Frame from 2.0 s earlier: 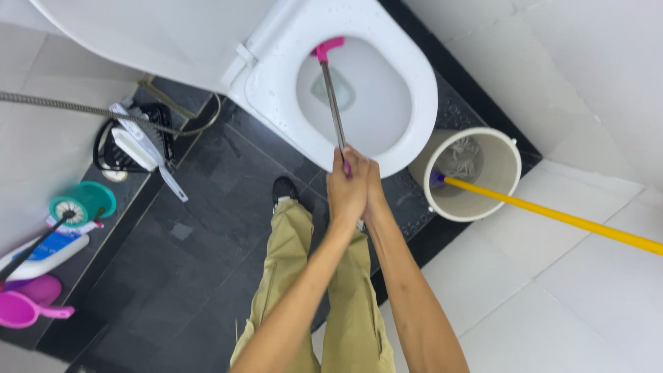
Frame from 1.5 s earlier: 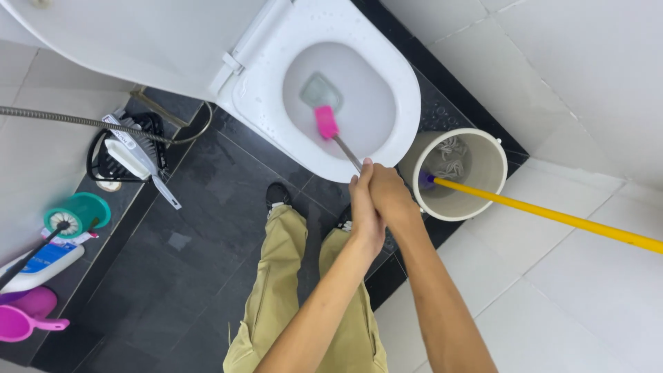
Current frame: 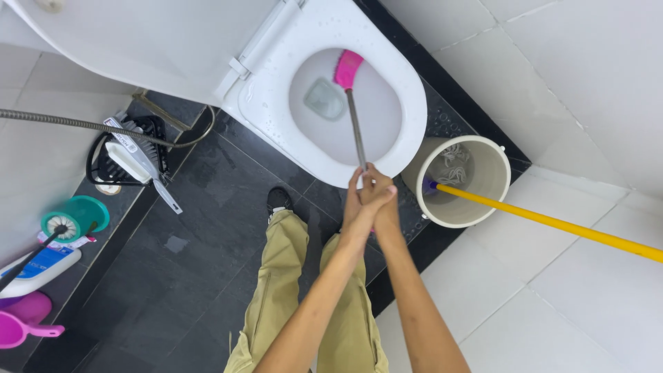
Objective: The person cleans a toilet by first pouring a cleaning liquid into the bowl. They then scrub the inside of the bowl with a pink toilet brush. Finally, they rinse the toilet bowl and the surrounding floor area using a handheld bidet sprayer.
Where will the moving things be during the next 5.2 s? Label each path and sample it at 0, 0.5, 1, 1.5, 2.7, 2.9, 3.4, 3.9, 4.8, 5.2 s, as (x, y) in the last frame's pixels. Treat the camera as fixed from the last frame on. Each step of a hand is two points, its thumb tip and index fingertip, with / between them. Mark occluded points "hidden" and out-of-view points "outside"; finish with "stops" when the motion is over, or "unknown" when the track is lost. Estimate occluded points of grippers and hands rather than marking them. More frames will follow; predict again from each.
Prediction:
pink toilet brush with metal handle: (354, 119) (330, 117) (318, 125) (333, 117) (327, 135) (334, 138) (320, 168) (301, 190) outside outside
left hand: (391, 187)/(359, 169) (375, 189)/(330, 176) (375, 180)/(341, 174) (391, 181)/(344, 165) (349, 210)/(335, 194) (326, 215)/(334, 197) (305, 257)/(315, 237) (304, 303)/(315, 279) outside outside
right hand: (365, 174)/(368, 164) (341, 168)/(340, 163) (343, 170)/(340, 175) (348, 161)/(344, 175) (336, 197)/(334, 182) (338, 203)/(340, 185) (313, 246)/(322, 221) (317, 282)/(324, 254) outside outside

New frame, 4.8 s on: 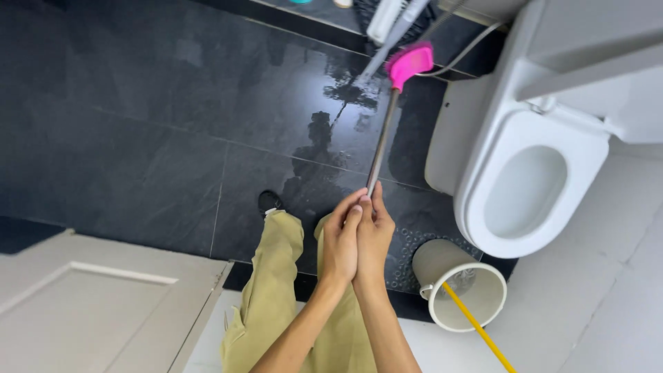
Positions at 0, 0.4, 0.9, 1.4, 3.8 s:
pink toilet brush with metal handle: (386, 124) (305, 87) (200, 101) (126, 114) outside
left hand: (356, 207)/(366, 192) (248, 185)/(259, 167) (177, 173)/(147, 139) (58, 149)/(19, 130) outside
right hand: (364, 201)/(374, 182) (258, 179)/(268, 154) (170, 161)/(159, 149) (28, 161)/(3, 138) outside

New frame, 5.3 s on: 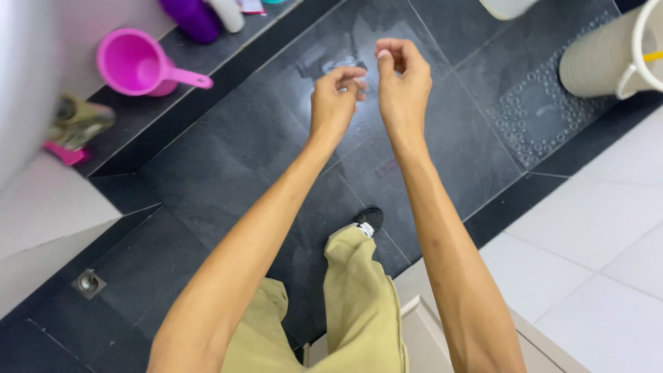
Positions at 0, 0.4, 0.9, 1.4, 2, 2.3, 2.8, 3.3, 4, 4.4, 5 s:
left hand: (357, 79)/(365, 70) (432, 8)/outside outside outside outside outside outside outside outside outside outside
right hand: (386, 50)/(382, 42) (538, 5)/outside outside outside outside outside outside outside outside outside outside

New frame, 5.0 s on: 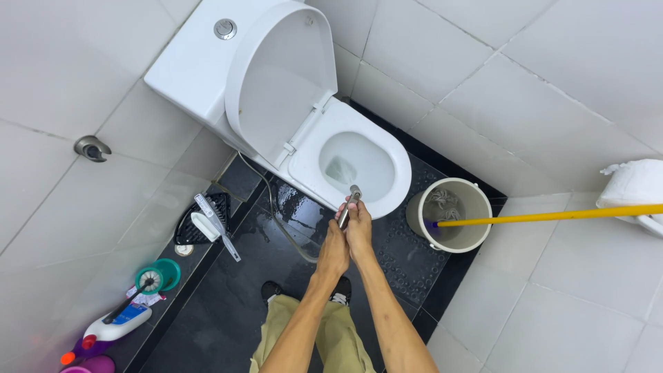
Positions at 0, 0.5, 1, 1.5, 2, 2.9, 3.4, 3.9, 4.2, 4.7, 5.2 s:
chrome handheld bidet sprayer: (349, 205) (357, 194) (361, 185) (335, 179) (388, 200) (377, 216) (377, 214) (345, 192) (351, 183) (388, 203) (372, 215)
left hand: (349, 232)/(340, 224) (351, 222)/(342, 208) (349, 210)/(349, 199) (337, 186)/(337, 181) (386, 208)/(382, 198) (375, 219)/(373, 216) (372, 216)/(373, 214) (346, 198)/(339, 194) (350, 192)/(347, 182) (384, 208)/(383, 200) (372, 216)/(369, 216)
right hand: (352, 201)/(343, 197) (361, 192)/(353, 188) (366, 183)/(359, 177) (338, 184)/(331, 180) (387, 204)/(377, 201) (376, 218)/(365, 215) (374, 215)/(366, 213) (344, 199)/(336, 197) (349, 189)/(340, 186) (383, 205)/(373, 203) (371, 217)/(361, 214)

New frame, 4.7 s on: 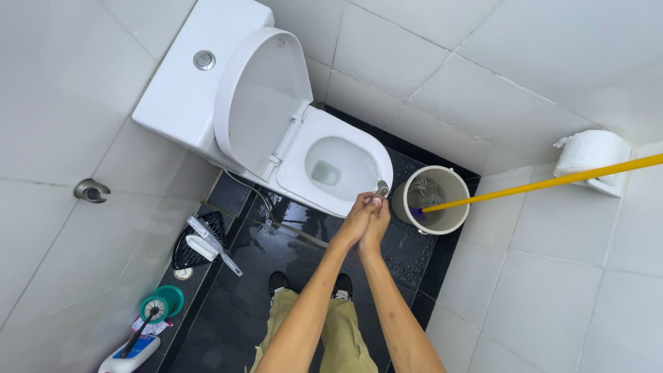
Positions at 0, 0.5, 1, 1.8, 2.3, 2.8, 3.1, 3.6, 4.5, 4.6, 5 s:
chrome handheld bidet sprayer: (378, 194) (365, 206) (367, 196) (386, 192) (315, 191) (281, 207) (260, 215) (233, 211) (221, 211) (226, 209) (246, 205)
left hand: (374, 199)/(373, 192) (364, 208)/(362, 208) (366, 200)/(363, 197) (381, 197)/(379, 193) (313, 198)/(308, 187) (275, 214)/(278, 198) (253, 220)/(258, 206) (226, 220)/(234, 210) (223, 219)/(217, 201) (226, 218)/(221, 200) (245, 214)/(244, 197)
right hand: (373, 196)/(364, 196) (364, 208)/(355, 207) (365, 200)/(356, 198) (381, 196)/(372, 194) (318, 205)/(315, 188) (283, 219)/(279, 204) (263, 224)/(261, 209) (235, 220)/(233, 208) (220, 220)/(224, 218) (227, 218)/(227, 222) (246, 215)/(242, 220)

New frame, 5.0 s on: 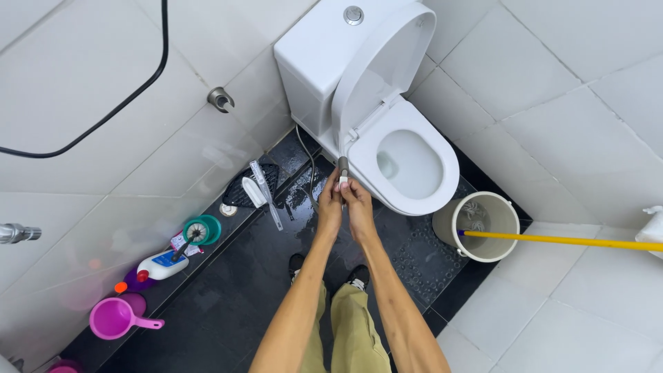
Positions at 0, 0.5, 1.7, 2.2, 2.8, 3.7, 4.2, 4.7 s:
chrome handheld bidet sprayer: (343, 174) (372, 183) (425, 186) (427, 184) (421, 185) (421, 174) (414, 162) (370, 132)
left hand: (339, 182)/(340, 166) (362, 190)/(356, 190) (423, 196)/(413, 194) (420, 199)/(402, 188) (417, 199)/(397, 189) (418, 181)/(415, 181) (414, 172)/(404, 173) (368, 140)/(361, 133)
right hand: (343, 183)/(336, 187) (383, 186)/(373, 189) (429, 185)/(418, 183) (425, 190)/(430, 185) (425, 186)/(418, 189) (425, 181)/(429, 182) (422, 167)/(412, 159) (376, 139)/(370, 130)

